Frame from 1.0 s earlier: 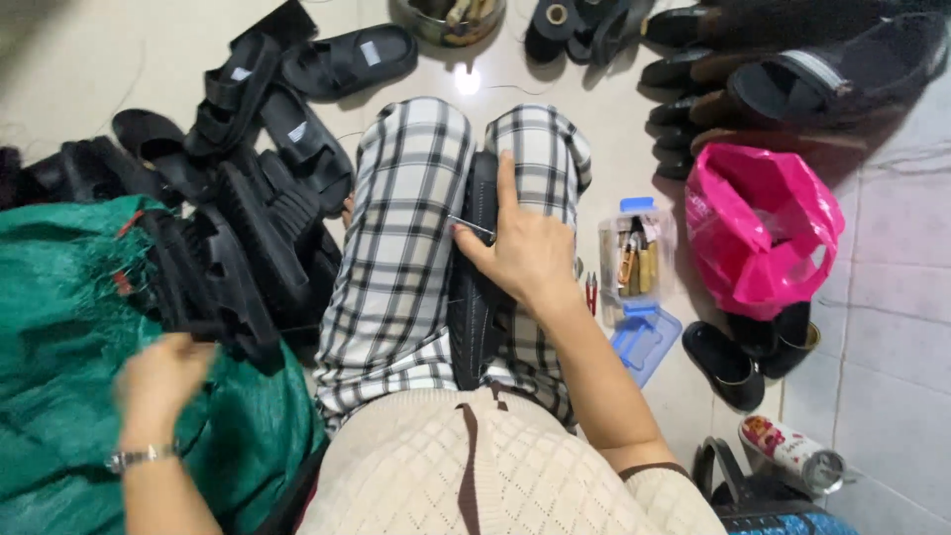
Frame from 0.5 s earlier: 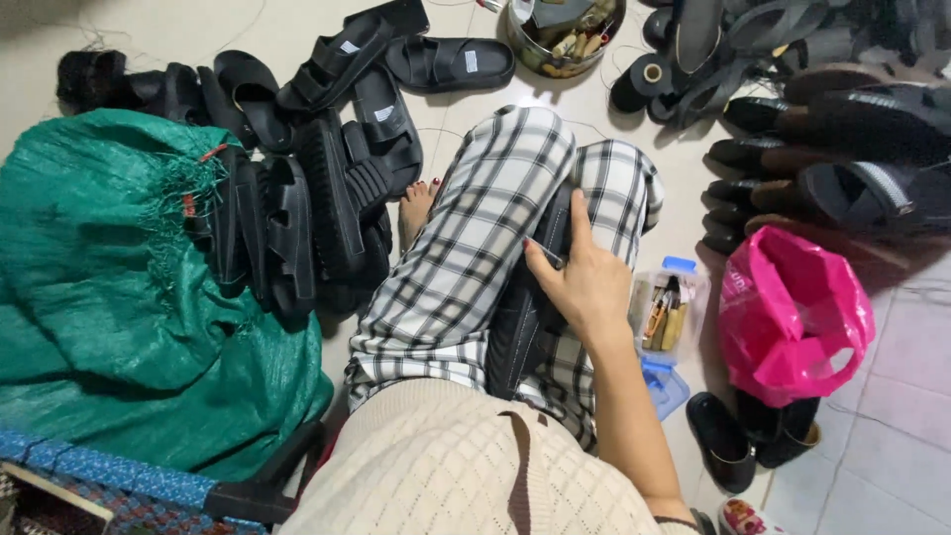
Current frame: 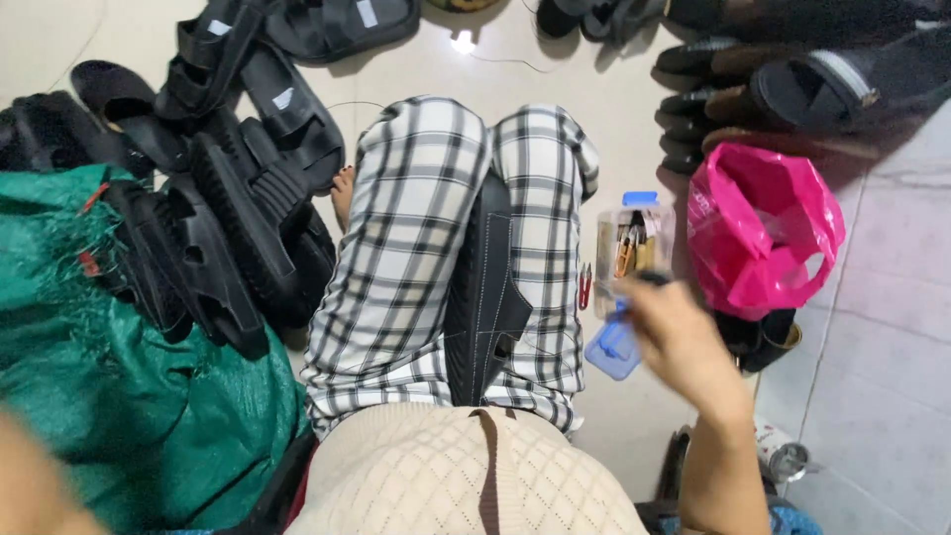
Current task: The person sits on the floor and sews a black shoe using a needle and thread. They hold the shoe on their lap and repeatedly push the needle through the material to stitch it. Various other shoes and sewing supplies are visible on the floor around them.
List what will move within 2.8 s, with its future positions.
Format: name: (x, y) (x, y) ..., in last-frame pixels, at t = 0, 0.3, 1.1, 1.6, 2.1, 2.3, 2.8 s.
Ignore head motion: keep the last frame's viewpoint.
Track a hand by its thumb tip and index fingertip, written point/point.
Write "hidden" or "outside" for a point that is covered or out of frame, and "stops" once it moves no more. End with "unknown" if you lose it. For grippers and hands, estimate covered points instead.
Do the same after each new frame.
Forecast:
stitching awl needle: (624, 297) (508, 328) (513, 321) (491, 318) (497, 318) (493, 310) (538, 342)
right hand: (627, 326)/(616, 286) (532, 348)/(500, 312) (528, 344)/(493, 304) (500, 332)/(488, 310) (509, 326)/(510, 324) (511, 322)/(502, 309) (537, 359)/(538, 316)

